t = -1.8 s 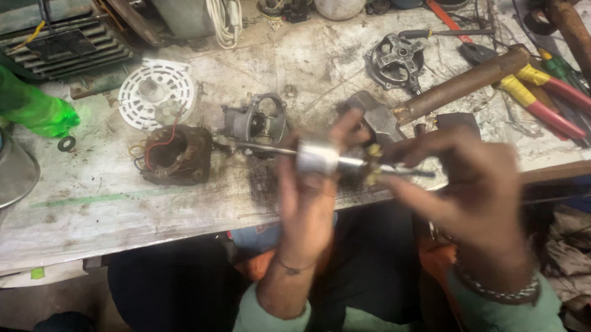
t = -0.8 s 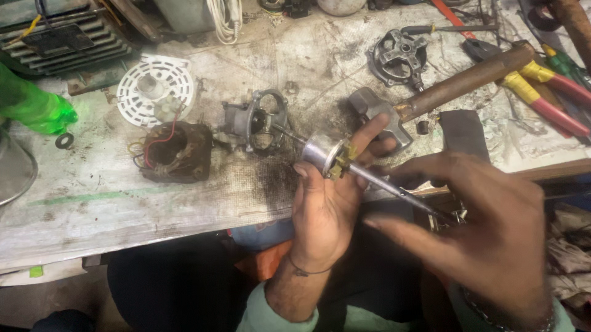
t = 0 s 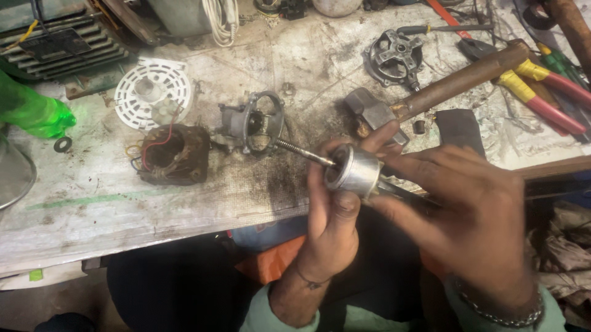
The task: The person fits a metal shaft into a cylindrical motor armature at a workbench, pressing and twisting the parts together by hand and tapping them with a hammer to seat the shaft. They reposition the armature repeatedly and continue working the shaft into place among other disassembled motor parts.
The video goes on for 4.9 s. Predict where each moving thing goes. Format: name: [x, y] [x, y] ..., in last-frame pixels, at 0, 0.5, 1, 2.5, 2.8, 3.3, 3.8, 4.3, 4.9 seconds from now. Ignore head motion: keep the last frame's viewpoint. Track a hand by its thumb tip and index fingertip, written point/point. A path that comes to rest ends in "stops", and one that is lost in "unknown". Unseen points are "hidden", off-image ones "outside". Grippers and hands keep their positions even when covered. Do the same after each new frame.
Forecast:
motor armature with metal shaft: [356, 172] [359, 171] [353, 168] [352, 150] [358, 147] [357, 148] [357, 148] [355, 148] [352, 154]
dark piece of sandpaper: [459, 129] [459, 129] [459, 129] [504, 127] [425, 141] [410, 117] [392, 123] [408, 127] [393, 128]
left hand: [349, 192]/[349, 142] [352, 195]/[354, 142] [334, 186]/[349, 134] [368, 165]/[351, 120] [368, 165]/[357, 119] [367, 167]/[352, 123] [371, 166]/[347, 117] [364, 167]/[351, 130] [360, 168]/[345, 134]
right hand: [373, 200]/[388, 153] [386, 201]/[390, 166] [383, 208]/[392, 171] [484, 119]/[517, 75] [419, 147]/[407, 120] [384, 131]/[387, 113] [385, 142]/[388, 128] [394, 142]/[398, 113] [380, 145]/[381, 124]

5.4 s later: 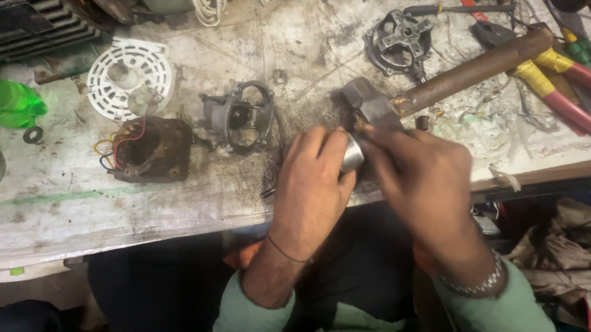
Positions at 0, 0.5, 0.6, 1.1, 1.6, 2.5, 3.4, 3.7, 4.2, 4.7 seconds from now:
dark piece of sandpaper: [383, 131] [393, 134] [388, 116] [378, 113] [380, 119] [391, 131] [376, 125] [381, 129] [373, 128] [382, 130]
left hand: [351, 174]/[345, 134] [355, 171]/[343, 129] [355, 169]/[342, 128] [354, 174]/[338, 122] [353, 169]/[341, 131] [360, 167]/[339, 129] [358, 157]/[344, 123] [359, 170]/[347, 122] [358, 160]/[342, 132] [356, 171]/[341, 127]

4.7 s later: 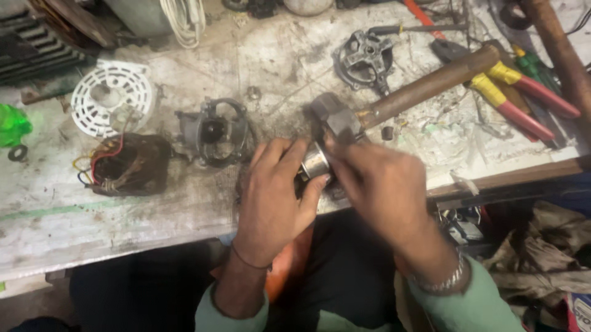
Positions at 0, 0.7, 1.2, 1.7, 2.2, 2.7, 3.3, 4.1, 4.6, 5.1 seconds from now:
dark piece of sandpaper: [344, 141] [340, 138] [343, 142] [344, 143] [348, 136] [347, 135] [348, 135] [369, 124] [415, 104] [416, 120]
square-headed hammer with wooden handle: [403, 99] [403, 99] [403, 99] [403, 99] [403, 99] [403, 99] [403, 99] [403, 99] [388, 107] [377, 126]
left hand: [323, 180]/[307, 139] [323, 171]/[307, 139] [322, 167]/[309, 133] [323, 168]/[310, 136] [326, 178]/[312, 139] [325, 181]/[310, 143] [323, 179]/[312, 153] [325, 180]/[315, 148] [323, 177]/[312, 151] [318, 182]/[304, 143]
right hand: [332, 158]/[334, 148] [331, 157]/[331, 145] [336, 157]/[337, 143] [337, 155]/[344, 148] [336, 152]/[337, 140] [334, 151]/[336, 139] [337, 149]/[338, 137] [353, 136]/[356, 121] [402, 114]/[409, 67] [385, 151]/[417, 79]

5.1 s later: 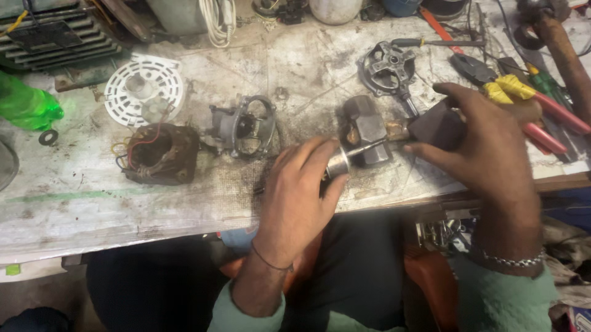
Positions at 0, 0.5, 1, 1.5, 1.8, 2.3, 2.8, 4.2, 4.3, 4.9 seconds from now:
dark piece of sandpaper: [438, 126] [551, 124] [566, 125] [469, 144] [390, 159] [388, 150] [403, 158] [412, 126] [421, 136] [391, 150]
square-headed hammer with wooden handle: [406, 129] [429, 120] stops
right hand: [406, 155]/[441, 88] [520, 113]/[541, 85] [520, 121]/[520, 119] [540, 80]/[534, 70] [395, 163]/[386, 129] [398, 166]/[402, 101] [409, 184]/[421, 169] [432, 136]/[425, 132] [433, 138]/[430, 127] [373, 170]/[401, 139]

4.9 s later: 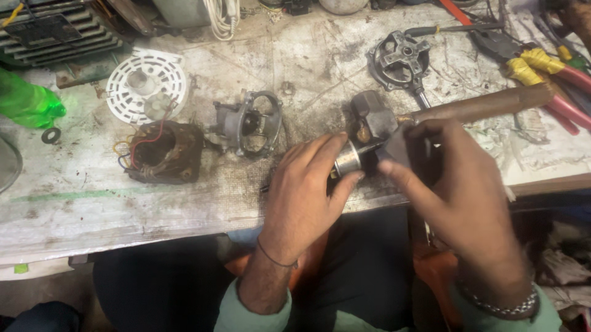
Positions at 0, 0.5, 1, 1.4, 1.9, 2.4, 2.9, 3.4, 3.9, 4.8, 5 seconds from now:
dark piece of sandpaper: [404, 148] [396, 137] [393, 134] [397, 130] [393, 142] [378, 145] [386, 135] [374, 135] [369, 137] [368, 142] [367, 133]
left hand: [359, 177]/[341, 137] [360, 180]/[343, 132] [356, 178]/[346, 138] [356, 176]/[348, 140] [357, 174]/[352, 139] [350, 173]/[353, 149] [355, 175]/[346, 136] [350, 170]/[347, 140] [351, 174]/[348, 144] [346, 179]/[347, 157] [344, 179]/[348, 154]
right hand: [386, 169]/[416, 136] [375, 155]/[378, 132] [380, 143]/[382, 132] [379, 153]/[379, 139] [376, 143]/[378, 130] [376, 156]/[375, 142] [375, 160]/[373, 145] [364, 152]/[364, 140] [366, 151]/[365, 138] [364, 148]/[366, 139] [363, 143]/[363, 130]

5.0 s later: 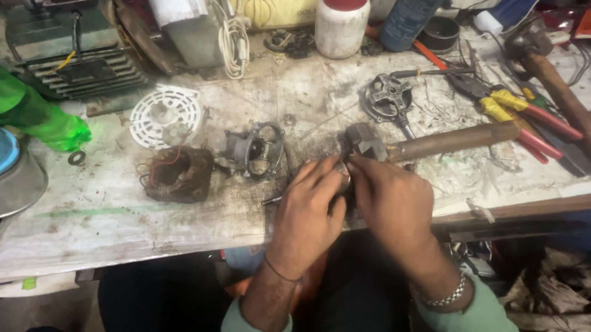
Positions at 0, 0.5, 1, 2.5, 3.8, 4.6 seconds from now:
left hand: [339, 199]/[341, 177] [341, 196]/[341, 162] [340, 196]/[340, 163] [341, 198]/[343, 172] stops

